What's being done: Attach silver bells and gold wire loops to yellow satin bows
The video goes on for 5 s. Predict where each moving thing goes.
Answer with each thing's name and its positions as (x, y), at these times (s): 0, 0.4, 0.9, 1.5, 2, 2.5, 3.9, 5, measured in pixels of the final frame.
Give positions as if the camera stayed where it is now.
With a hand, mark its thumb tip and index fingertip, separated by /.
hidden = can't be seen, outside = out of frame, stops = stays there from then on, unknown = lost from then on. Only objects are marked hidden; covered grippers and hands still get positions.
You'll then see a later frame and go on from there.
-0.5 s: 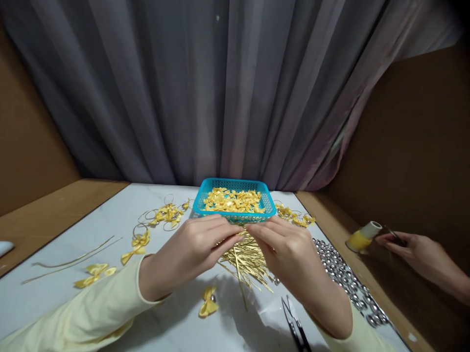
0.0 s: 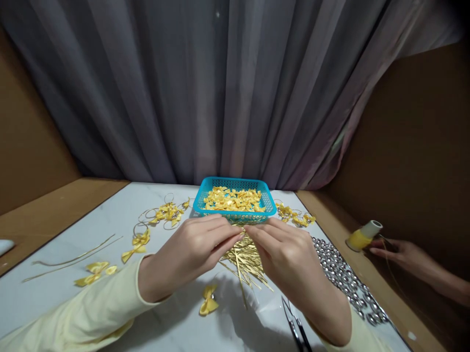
yellow satin bow with silver bell: (209, 300) (209, 300) (209, 300) (209, 300) (209, 300) (209, 300) (214, 298) (243, 271)
thin gold wire loop: (245, 228) (243, 228) (243, 229) (243, 229) (242, 229) (243, 230) (289, 234) (250, 292)
left hand: (239, 241)/(244, 239) (237, 239)/(243, 238) (238, 240)/(243, 239) (236, 239)/(241, 239) (236, 239)/(243, 240) (236, 240)/(242, 238) (220, 300)/(208, 299) (240, 275)/(246, 280)
right hand: (254, 235)/(244, 236) (255, 235)/(244, 235) (253, 234)/(244, 232) (256, 237)/(243, 239) (256, 237)/(243, 239) (257, 237)/(242, 238) (305, 233)/(298, 233) (264, 271)/(248, 282)

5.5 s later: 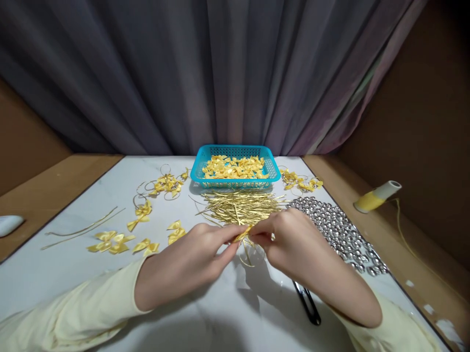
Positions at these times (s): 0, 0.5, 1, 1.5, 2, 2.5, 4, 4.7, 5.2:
left hand: (235, 243)/(253, 234) (244, 244)/(254, 233) (244, 238)/(253, 237) (243, 241)/(252, 233) (241, 240)/(251, 233) (241, 240)/(250, 236) (248, 247)/(248, 248) (241, 242)/(247, 243) (243, 239)/(241, 249)
right hand: (266, 235)/(258, 250) (266, 234)/(256, 248) (265, 233)/(257, 249) (261, 233)/(251, 241) (256, 233)/(250, 239) (260, 235)/(251, 245) (270, 241)/(262, 255) (268, 239)/(262, 254) (261, 234)/(255, 243)

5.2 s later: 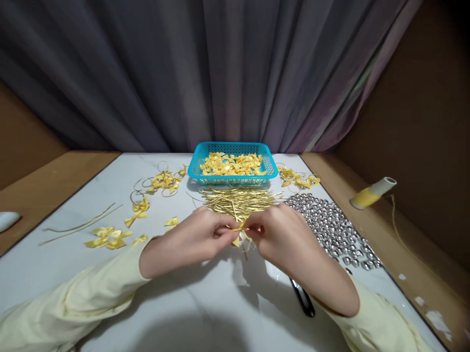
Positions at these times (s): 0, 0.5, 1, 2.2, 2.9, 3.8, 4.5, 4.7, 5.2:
yellow satin bow with silver bell: (239, 232) (237, 232) (237, 236) (238, 258) (238, 253) (239, 260) (239, 263) (239, 266) (237, 272)
thin gold wire loop: (245, 242) (244, 238) (244, 239) (246, 267) (246, 263) (242, 271) hidden hidden hidden
left hand: (238, 234)/(236, 244) (238, 231)/(238, 238) (240, 239)/(239, 245) (239, 261)/(246, 268) (236, 257)/(243, 270) (231, 262)/(225, 277) (231, 265)/(238, 284) (234, 269)/(241, 285) (232, 272)/(232, 290)
right hand: (256, 229)/(250, 238) (257, 226)/(248, 232) (256, 230)/(245, 223) (248, 256)/(246, 261) (248, 253)/(246, 255) (257, 264)/(250, 270) (256, 268)/(253, 283) (256, 275)/(257, 285) (252, 278)/(252, 292)

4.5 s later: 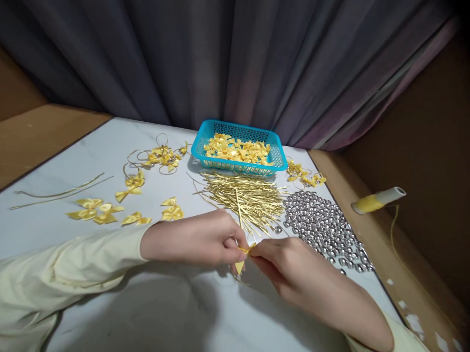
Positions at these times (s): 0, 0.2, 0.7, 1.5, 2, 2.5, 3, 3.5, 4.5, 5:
yellow satin bow with silver bell: (244, 255) (243, 259) (241, 265) (244, 264) (245, 267) (247, 267) (248, 262) (249, 262) (258, 231) (258, 226)
thin gold wire loop: hidden hidden hidden (249, 282) (252, 282) (254, 288) (252, 280) (254, 276) (263, 238) (264, 231)
left hand: (237, 258)/(244, 278) (240, 262)/(246, 280) (237, 265)/(235, 284) (253, 285)/(236, 283) (243, 272)/(242, 287) (245, 275)/(244, 287) (247, 264)/(243, 281) (246, 263)/(242, 282) (263, 229)/(261, 242) (264, 221)/(263, 234)
right hand: (261, 262)/(256, 277) (260, 269)/(259, 279) (256, 272)/(253, 285) (271, 272)/(275, 294) (270, 272)/(269, 294) (273, 272)/(265, 291) (272, 271)/(268, 290) (271, 270)/(267, 288) (274, 242)/(268, 235) (274, 225)/(267, 229)

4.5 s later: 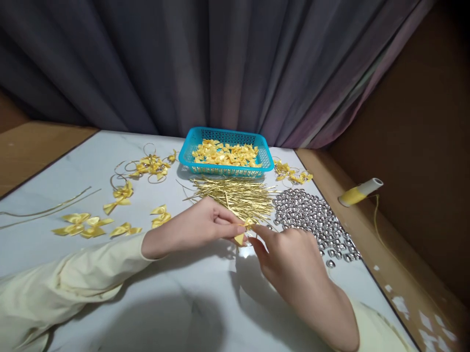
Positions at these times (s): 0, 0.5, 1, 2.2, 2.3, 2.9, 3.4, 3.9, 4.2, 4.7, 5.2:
yellow satin bow with silver bell: (244, 232) (242, 227) (240, 225) (235, 223) (235, 225) (237, 242) (234, 239) (235, 240) stops
thin gold wire loop: (250, 238) (248, 231) (245, 231) (237, 238) (238, 238) (239, 254) (240, 252) (237, 250) (236, 252) (238, 249) (240, 251)
left hand: (247, 229)/(247, 242) (246, 222)/(247, 234) (242, 222)/(246, 236) (233, 225)/(232, 242) unknown
right hand: (261, 241)/(256, 235) (257, 225)/(252, 229) (253, 224)/(249, 229) (258, 214)/(265, 225) (260, 207)/(267, 220) (259, 204)/(255, 203) (247, 260)/(257, 265) (243, 224)/(248, 244) (245, 223)/(243, 232) (246, 242)/(243, 241) (254, 237)/(243, 246)

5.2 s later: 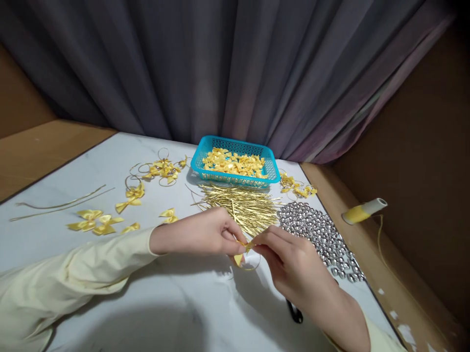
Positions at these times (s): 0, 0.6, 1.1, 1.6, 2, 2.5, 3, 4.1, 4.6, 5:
yellow satin bow with silver bell: (243, 250) (245, 250) (245, 249) (245, 246) (245, 245) (247, 247) (244, 248) (245, 238) (248, 234) (250, 233)
thin gold wire loop: (250, 259) (252, 259) (252, 259) (253, 261) (253, 258) (254, 256) (252, 257) (251, 246) (254, 241) (256, 238)
left hand: (247, 251)/(249, 257) (250, 250)/(253, 253) (251, 248)/(260, 254) (251, 243)/(259, 253) (252, 247)/(256, 251) (249, 248)/(255, 257) (248, 250)/(255, 256) (251, 234)/(258, 240) (253, 228)/(259, 238) (255, 228)/(259, 235)
right hand: (264, 246)/(252, 254) (265, 250)/(251, 253) (265, 250)/(249, 251) (264, 248)/(250, 251) (264, 246)/(250, 251) (269, 237)/(261, 241) (258, 262)/(266, 277) (258, 245)/(263, 264) (258, 242)/(266, 262) (260, 244)/(264, 259)

